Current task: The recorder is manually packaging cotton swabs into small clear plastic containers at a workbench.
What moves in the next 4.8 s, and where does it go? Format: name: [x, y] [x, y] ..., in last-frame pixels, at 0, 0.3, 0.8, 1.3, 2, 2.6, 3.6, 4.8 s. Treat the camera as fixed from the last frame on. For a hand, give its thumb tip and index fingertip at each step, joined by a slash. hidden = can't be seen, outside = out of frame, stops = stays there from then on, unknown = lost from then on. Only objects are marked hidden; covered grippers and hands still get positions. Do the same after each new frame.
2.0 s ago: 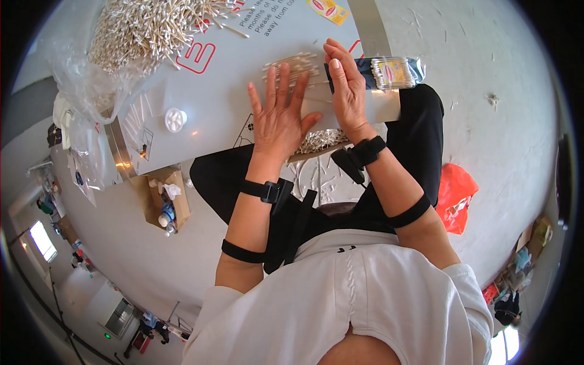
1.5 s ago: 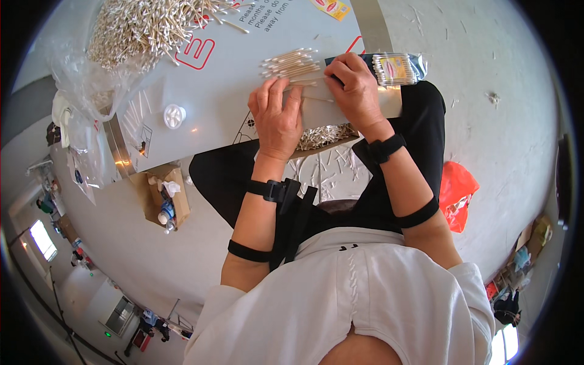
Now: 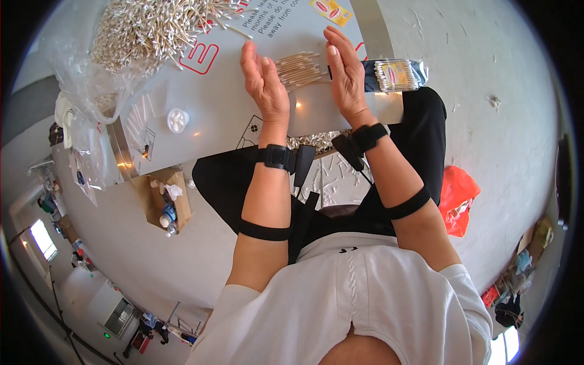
small bunch of wooden cotton swabs: [297, 70] [302, 68] [302, 68] [302, 71] [308, 73] stops
left hand: [267, 56]/[252, 41] [278, 52]/[268, 37] [329, 113]/[308, 75] [262, 54]/[246, 38] [333, 89]/[301, 51] [268, 64]/[258, 44] [281, 111]/[266, 92] [315, 131]/[293, 101]
right hand: [329, 48]/[327, 34] [318, 43]/[311, 31] [349, 44]/[333, 36] [333, 33]/[319, 23] [360, 46]/[341, 36] [338, 51]/[326, 36] [350, 89]/[347, 79] [337, 117]/[332, 100]

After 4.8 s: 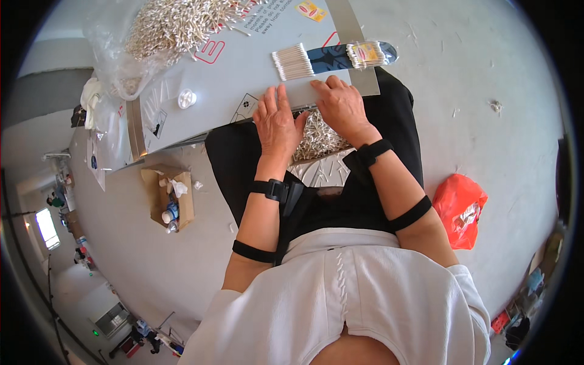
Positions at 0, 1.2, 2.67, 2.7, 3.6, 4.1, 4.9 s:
left hand: [303, 116]/[282, 85] [322, 100]/[293, 64] stops
right hand: [322, 101]/[315, 85] [319, 74]/[319, 71] [318, 67]/[317, 64] [318, 66]/[316, 63] [315, 66]/[315, 64] stops

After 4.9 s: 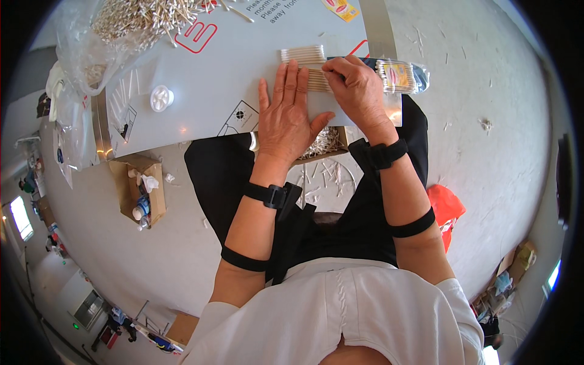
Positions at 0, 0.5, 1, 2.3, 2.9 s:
right hand: [328, 71]/[328, 69] [329, 70]/[328, 69] [342, 91]/[339, 85] [336, 92]/[334, 85] [335, 91]/[333, 85]

